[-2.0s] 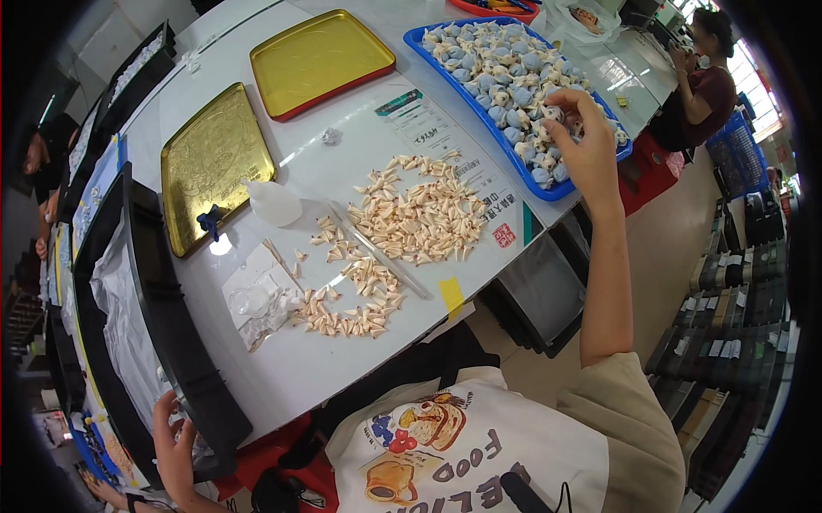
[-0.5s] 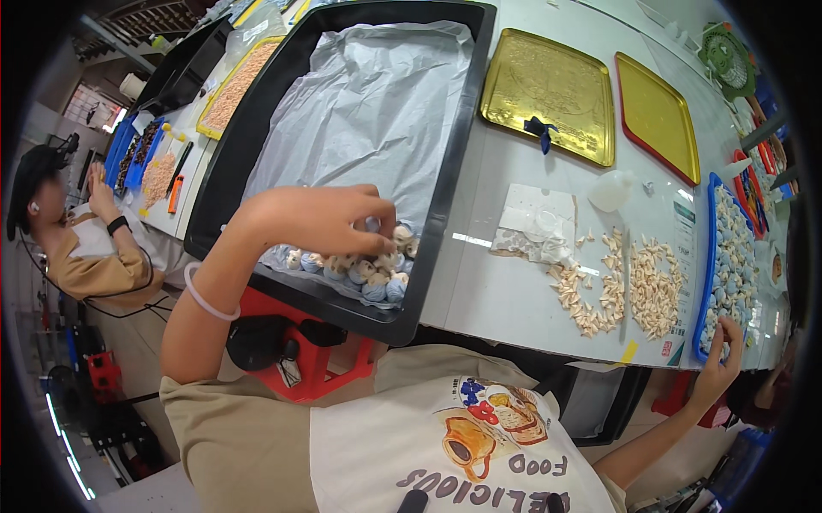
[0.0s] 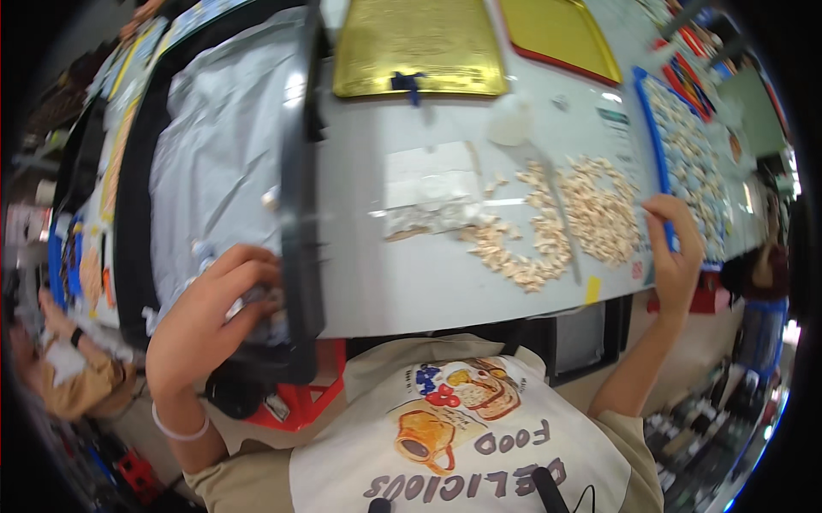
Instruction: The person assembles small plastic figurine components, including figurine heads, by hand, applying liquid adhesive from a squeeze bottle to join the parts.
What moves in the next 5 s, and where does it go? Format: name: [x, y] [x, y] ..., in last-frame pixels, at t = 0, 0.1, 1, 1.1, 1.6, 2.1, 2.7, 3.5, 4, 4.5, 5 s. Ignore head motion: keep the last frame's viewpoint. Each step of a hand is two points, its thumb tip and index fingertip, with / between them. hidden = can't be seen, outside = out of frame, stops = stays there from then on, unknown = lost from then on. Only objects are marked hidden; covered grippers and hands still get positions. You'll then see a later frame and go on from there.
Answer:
blue-haired figurine head: [236, 308] [243, 297] [483, 359] [472, 358] [450, 285] [469, 306] [484, 305] [472, 293] [453, 286] [462, 301] [451, 291]
small cream pointed ear piece: hidden hidden hidden hidden hidden [612, 184] [447, 187] [431, 180] [476, 296] [474, 296] [468, 293]
left hand: [259, 314]/[270, 282] [264, 306]/[271, 272] [479, 384]/[488, 368] [466, 377]/[489, 355] [455, 308]/[462, 265] [471, 330]/[477, 287] [474, 324]/[493, 288] [469, 318]/[476, 272] [467, 318]/[458, 268] [463, 316]/[462, 277] [472, 330]/[448, 270]
right hand: [655, 217]/[655, 208] [647, 219]/[648, 211] [624, 195]/[621, 181] [636, 197]/[630, 177] [651, 209]/[645, 202] [615, 188]/[617, 178] [456, 185]/[449, 169] [453, 185]/[452, 164] [473, 297]/[499, 284] [478, 293]/[492, 287] [541, 288]/[542, 263]

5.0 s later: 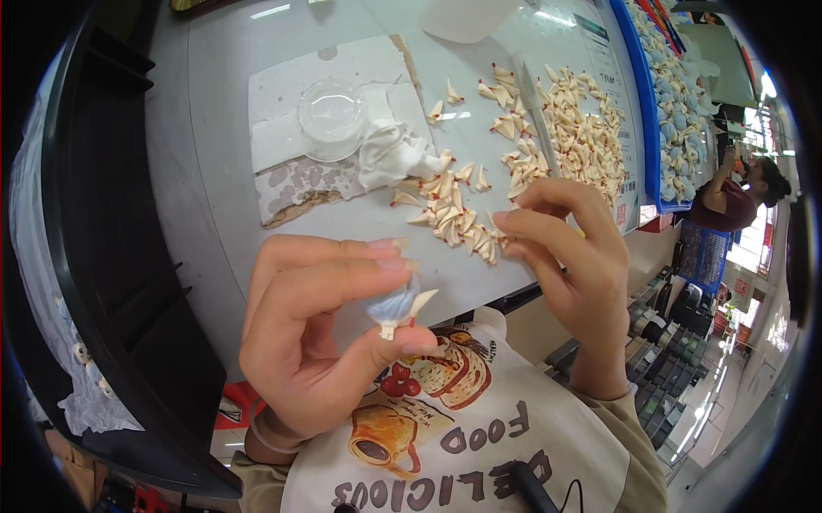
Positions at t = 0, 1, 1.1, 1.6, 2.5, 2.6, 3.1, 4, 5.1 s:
blue-haired figurine head: [390, 305] [411, 314] [413, 313] [422, 321] [423, 291] [419, 293] [428, 305] [381, 296] hidden
small cream pointed ear piece: [421, 303] [442, 312] [446, 311] [431, 331] hidden hidden hidden hidden hidden
small cream pointed ear piece: hidden [561, 164] [561, 166] [538, 175] [362, 98] [360, 102] [365, 98] [421, 290] hidden
left hand: [437, 358]/[378, 270] [439, 349]/[404, 281] [439, 347]/[408, 282] [429, 341]/[438, 281] [440, 357]/[442, 319] [438, 356]/[438, 316] [431, 340]/[428, 269] [405, 369]/[361, 241] [400, 332]/[326, 205]
right hand: [514, 249]/[518, 219] [574, 172]/[573, 154] [576, 174]/[574, 154] [535, 183]/[534, 155] [398, 97]/[396, 71] [399, 103]/[394, 72] [385, 113]/[405, 76] [417, 291]/[458, 275] [457, 287]/[453, 250]

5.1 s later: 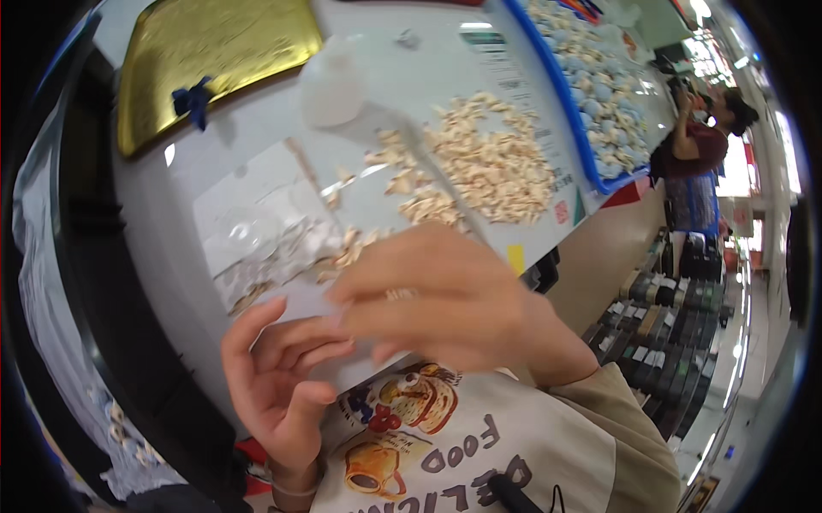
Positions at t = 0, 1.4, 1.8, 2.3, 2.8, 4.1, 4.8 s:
left hand: [325, 383]/[265, 298] [318, 359]/[319, 342] outside/[381, 505] [135, 449]/[98, 411] [191, 458]/[154, 405] outside/[421, 504] [332, 373]/[329, 328]
right hand: [378, 339]/[346, 317] [623, 117]/[623, 101] [626, 112]/[624, 92] [597, 124]/[601, 106] [547, 132]/[548, 128] [515, 134]/[529, 126] [263, 196]/[250, 180]

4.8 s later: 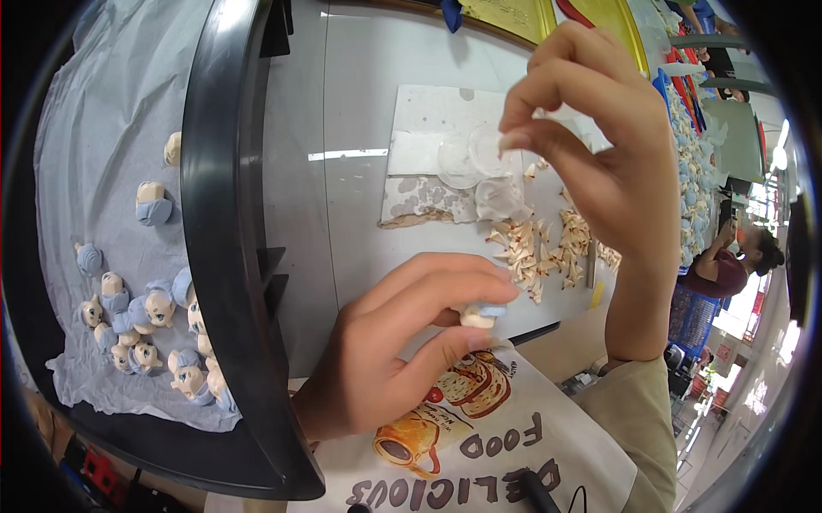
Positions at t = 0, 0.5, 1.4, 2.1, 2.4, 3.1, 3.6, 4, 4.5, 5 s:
blue-haired figurine head: [480, 314] [490, 319] [467, 314] [465, 328] [466, 323] [471, 327] [452, 310] [472, 320] [481, 312] [463, 315]
small cream pointed ear piece: [502, 146] [491, 162] [492, 332] [488, 328] [490, 326] [492, 333] hidden hidden hidden hidden
small cream pointed ear piece: hidden hidden hidden hidden hidden [585, 211] [604, 176] [509, 149] [482, 154] [554, 275]
left hand: [474, 333]/[498, 287] [485, 342]/[510, 296] [487, 370]/[472, 291] [489, 376]/[473, 301] [488, 375]/[476, 299] [490, 375]/[484, 303] [472, 340]/[464, 281] [477, 343]/[489, 305] [495, 364]/[507, 328] [485, 362]/[460, 282]
right hand: [510, 137]/[528, 118] [503, 157]/[513, 133] [486, 342]/[519, 317] [535, 274]/[559, 264] [583, 213]/[575, 186] [597, 218]/[599, 202] [604, 188]/[607, 164] [536, 160]/[540, 141] [519, 164]/[514, 150] [559, 285]/[576, 266]

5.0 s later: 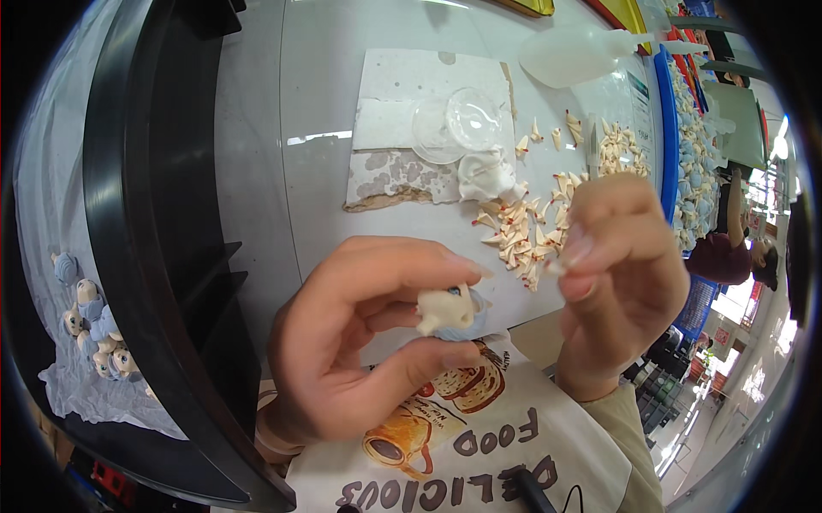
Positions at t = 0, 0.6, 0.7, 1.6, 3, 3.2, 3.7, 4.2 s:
blue-haired figurine head: [450, 312] [450, 316] [446, 319] hidden [700, 206] hidden hidden hidden
small cream pointed ear piece: [556, 267] [472, 318] [468, 319] hidden hidden hidden hidden hidden
left hand: [476, 365]/[445, 274] [473, 364]/[442, 274] [461, 360]/[438, 279] [458, 366]/[406, 219] [412, 291]/[411, 259] [412, 290]/[410, 263] [414, 290]/[412, 267] outside
right hand: [563, 280]/[582, 256] [492, 309]/[503, 315] [489, 309]/[496, 320] [494, 330]/[495, 294] [695, 208]/[701, 198] [700, 215]/[709, 206] [692, 217]/[705, 207] [631, 206]/[638, 197]

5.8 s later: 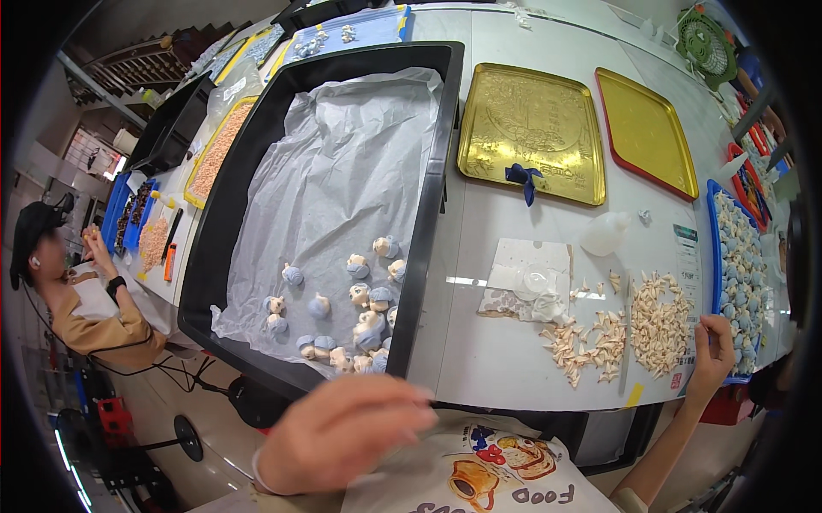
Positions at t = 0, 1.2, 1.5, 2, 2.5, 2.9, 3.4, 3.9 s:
blue-haired figurine head: hidden [529, 383] [532, 384] [525, 370] [522, 375] stops
small cream pointed ear piece: hidden [549, 279] [546, 277] [549, 293] [532, 376] stops
left hand: [409, 439]/[416, 410] [523, 400]/[546, 374] [524, 399]/[545, 372] [523, 392]/[536, 356] [517, 392]/[532, 356] stops
right hand: [701, 326]/[704, 321] [554, 278]/[555, 268] [556, 278]/[556, 263] [552, 298]/[565, 287] [533, 380]/[543, 368] [568, 371]/[578, 350] [605, 355]/[605, 337] [636, 342]/[639, 327]

